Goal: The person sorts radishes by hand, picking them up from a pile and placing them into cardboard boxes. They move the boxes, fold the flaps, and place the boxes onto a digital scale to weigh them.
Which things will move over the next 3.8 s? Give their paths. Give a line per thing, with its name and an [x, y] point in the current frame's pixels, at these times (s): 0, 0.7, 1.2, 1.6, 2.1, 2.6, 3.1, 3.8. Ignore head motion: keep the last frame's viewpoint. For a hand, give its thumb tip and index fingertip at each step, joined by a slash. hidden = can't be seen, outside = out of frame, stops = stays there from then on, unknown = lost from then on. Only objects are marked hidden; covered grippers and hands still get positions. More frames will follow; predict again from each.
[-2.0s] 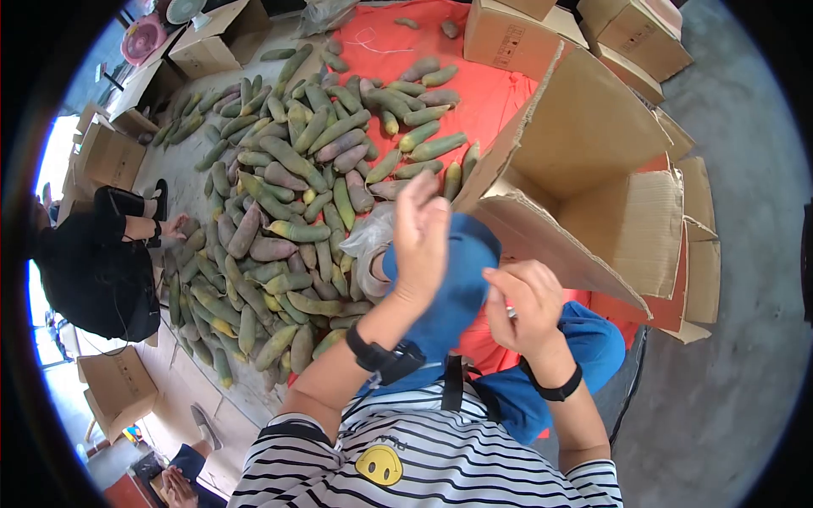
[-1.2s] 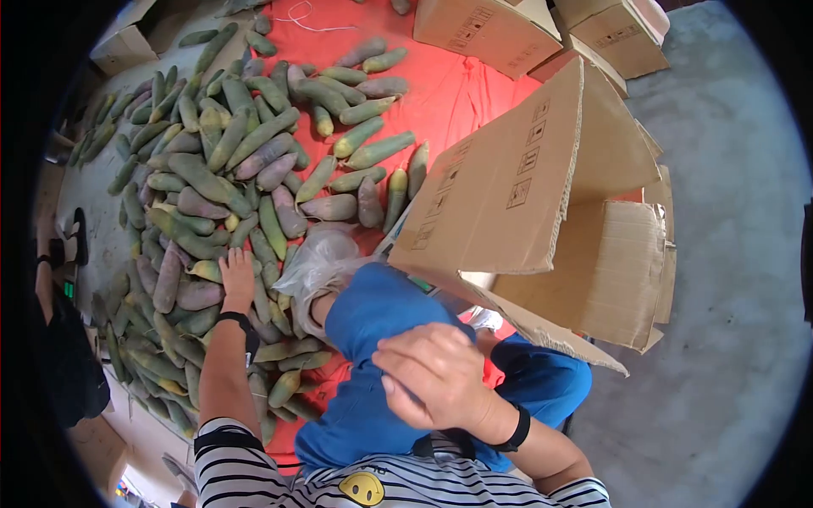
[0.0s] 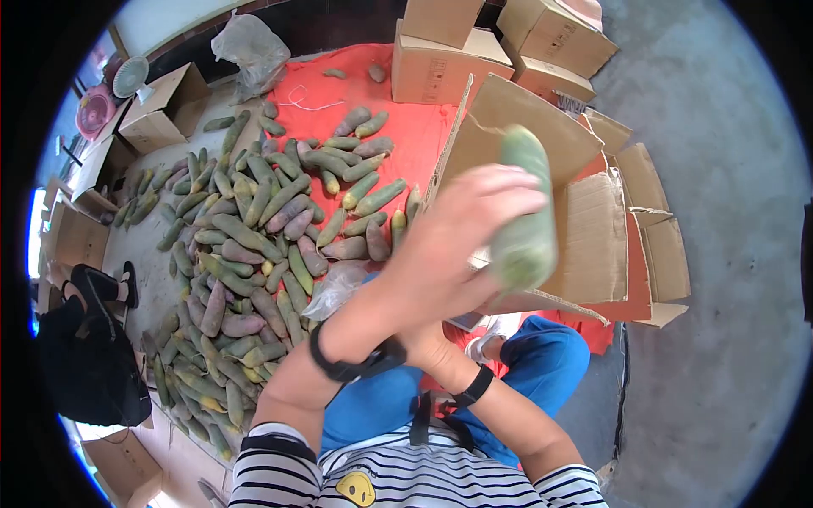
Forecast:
green radish with yellow tip: [523, 210] hidden hidden hidden hidden [438, 256] hidden hidden
tapered purple radish: [213, 309] [213, 309] [213, 309] [212, 301] [228, 316] [315, 261] [512, 254] hidden
left hand: [518, 264]/[541, 198] [422, 242]/[421, 225] [232, 316]/[218, 302] [221, 326]/[201, 313] [243, 336]/[221, 334] [301, 291]/[287, 269] [507, 262]/[514, 218] [431, 236]/[426, 204]
right hand: [374, 325]/[373, 305] [405, 330]/[399, 312] [355, 307]/[350, 293] [339, 308]/[335, 290] [344, 305]/[341, 291] [378, 306]/[382, 299] [401, 309]/[406, 273] [395, 312]/[391, 291]

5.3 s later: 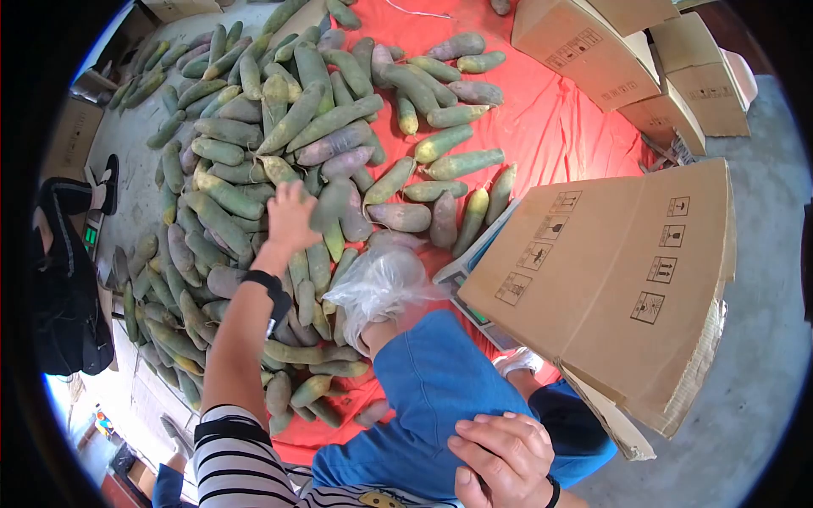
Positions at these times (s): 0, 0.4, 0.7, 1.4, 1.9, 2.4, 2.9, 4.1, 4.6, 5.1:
long gray-green radish: [329, 207] [349, 229] [351, 288] hidden hidden hidden hidden hidden hidden hidden
dull green radish: [335, 121] [335, 121] [335, 121] [335, 121] [357, 120] [378, 158] [331, 210] [386, 175] [349, 241] [349, 374]
mottled purple radish: [333, 142] [333, 142] [333, 142] [333, 142] [344, 163] [395, 198] [354, 241] hidden hidden hidden
short purple radish: [347, 163] [347, 163] [347, 163] [347, 163] [359, 172] [364, 181] [371, 190] [355, 227] [346, 200] [484, 165]
left hand: [316, 237]/[311, 203] [329, 257]/[325, 222] [332, 319]/[325, 284] [345, 151]/[344, 115] [359, 147]/[337, 115] [391, 218]/[387, 162] [350, 269]/[336, 241] [383, 208]/[370, 188] [368, 266]/[360, 260] outside
right hand: [462, 468]/[459, 445] [477, 469]/[475, 445] [483, 468]/[479, 445] [476, 464]/[471, 440] [466, 463]/[459, 438] [467, 473]/[463, 448] [480, 476]/[479, 456] [466, 475]/[457, 457] [485, 468]/[485, 458] [511, 484]/[520, 479]

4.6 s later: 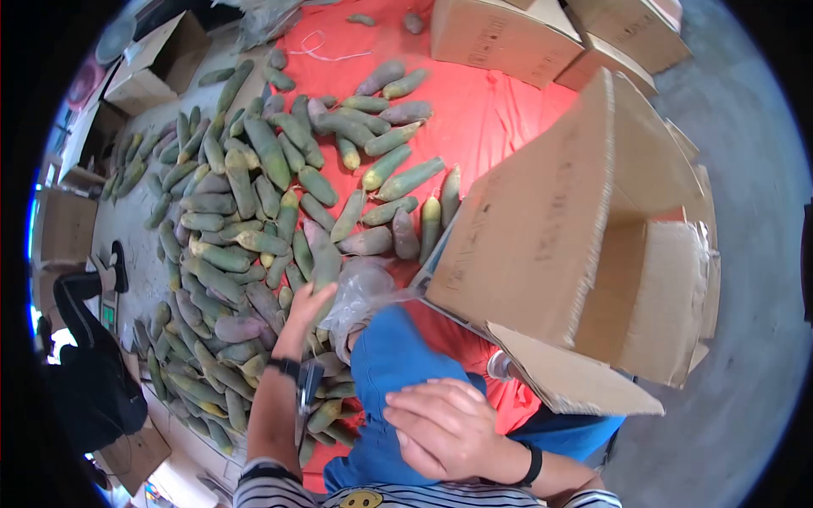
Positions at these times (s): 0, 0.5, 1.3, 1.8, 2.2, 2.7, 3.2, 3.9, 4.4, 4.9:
dull green radish: [325, 273] [225, 320] [535, 291] stops
short purple radish: [316, 239] [332, 169] [528, 246] stops
slender green radish: hidden hidden hidden hidden [288, 359] [288, 359] [286, 338] [287, 297] [728, 312] hidden
plump gray-purple radish: hidden hidden hidden [325, 369] [325, 369] [325, 369] [316, 355] [291, 321] [583, 260] [557, 245]
left hand: [333, 287]/[330, 284] outside/[471, 452] [512, 418]/[529, 392] [315, 397]/[307, 387] [319, 390]/[310, 378] [318, 373]/[314, 356] [320, 376]/[298, 357] [342, 400]/[312, 351] [645, 408]/[692, 365] [645, 406]/[672, 385]
right hand: [405, 427]/[392, 413] [439, 446]/[441, 439] [634, 415]/[642, 415] [625, 422]/[635, 421] [619, 441]/[629, 438] [464, 413]/[464, 396] [466, 419]/[462, 400] [499, 422]/[501, 408] [558, 440]/[565, 425] [614, 423]/[620, 414]

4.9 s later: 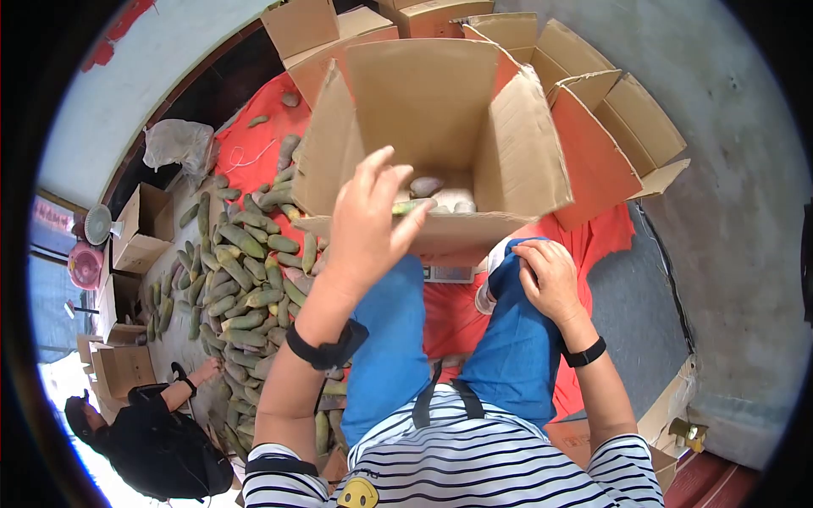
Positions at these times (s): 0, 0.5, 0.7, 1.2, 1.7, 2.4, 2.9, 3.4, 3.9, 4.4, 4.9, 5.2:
large green radish with yellow end: hidden hidden hidden hidden [253, 342] [253, 342] [262, 339] [282, 339] [295, 359] [341, 147] [425, 193] [425, 193]
left hand: [420, 205]/[404, 169] [446, 305]/[450, 265] [424, 329]/[421, 288] [428, 328]/[421, 292] [425, 327]/[417, 295] [304, 348]/[291, 341] [252, 364]/[237, 349] [287, 367]/[272, 365] [287, 372]/[300, 377] [305, 205]/[285, 185] [288, 221]/[275, 201] [295, 360]/[288, 355]
right hand: [525, 265]/[521, 251] [524, 266]/[519, 253] [518, 263]/[516, 254] [520, 263]/[518, 256] [520, 262]/[515, 254] [513, 262]/[508, 256] [494, 255]/[490, 250] [501, 255]/[498, 251] [509, 260]/[506, 251] [520, 264]/[519, 257] [524, 262]/[518, 253] [518, 261]/[512, 253]

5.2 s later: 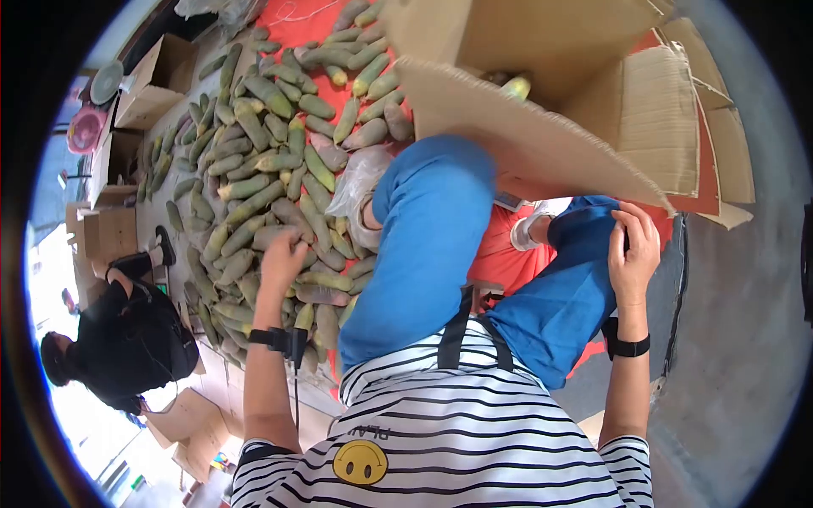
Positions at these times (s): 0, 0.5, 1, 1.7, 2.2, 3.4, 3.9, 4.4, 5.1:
olive-brown radish: [323, 295] [323, 295] [324, 292] [343, 302] [250, 150] [531, 85] stops
long bright green radish: hidden hidden hidden hidden hidden hidden hidden [307, 273] [331, 270]
left hand: [304, 245]/[296, 237] [316, 297]/[316, 281] [314, 306]/[318, 270] [344, 316]/[330, 307] [285, 224]/[269, 164] unknown

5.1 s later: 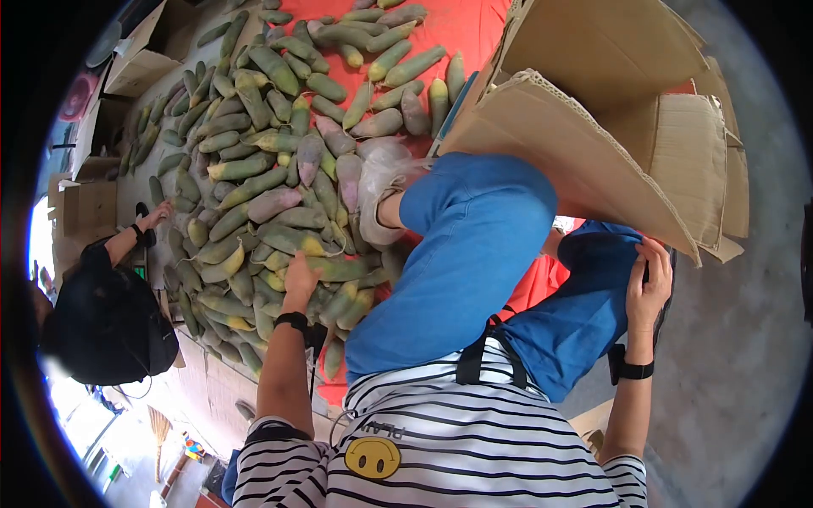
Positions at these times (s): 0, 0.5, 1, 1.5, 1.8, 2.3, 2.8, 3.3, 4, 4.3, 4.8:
long bright green radish: [333, 268] [344, 264] [744, 114] hidden hidden hidden hidden [606, 144] [606, 144] [606, 144] hidden
green radish with yellow tip and thin root: [292, 240] [292, 240] [292, 240] [292, 240] [292, 240] [289, 246] [290, 251] outside [570, 97] stops
left hand: [321, 272]/[303, 255] [331, 274]/[312, 258] [587, 36]/outside [344, 233]/[336, 229] [320, 263]/[324, 269] [313, 257]/[319, 259] [261, 238]/[269, 254] outside [412, 227]/[413, 222] [406, 228]/[408, 220] [338, 277]/[328, 271]
right hand: [645, 256]/[643, 245] [642, 261]/[645, 252] [646, 267]/[649, 261] [649, 265]/[648, 256] [645, 262]/[644, 254] [642, 258]/[641, 252] [642, 260]/[645, 252] [646, 267]/[648, 260] [649, 268]/[651, 261] stops

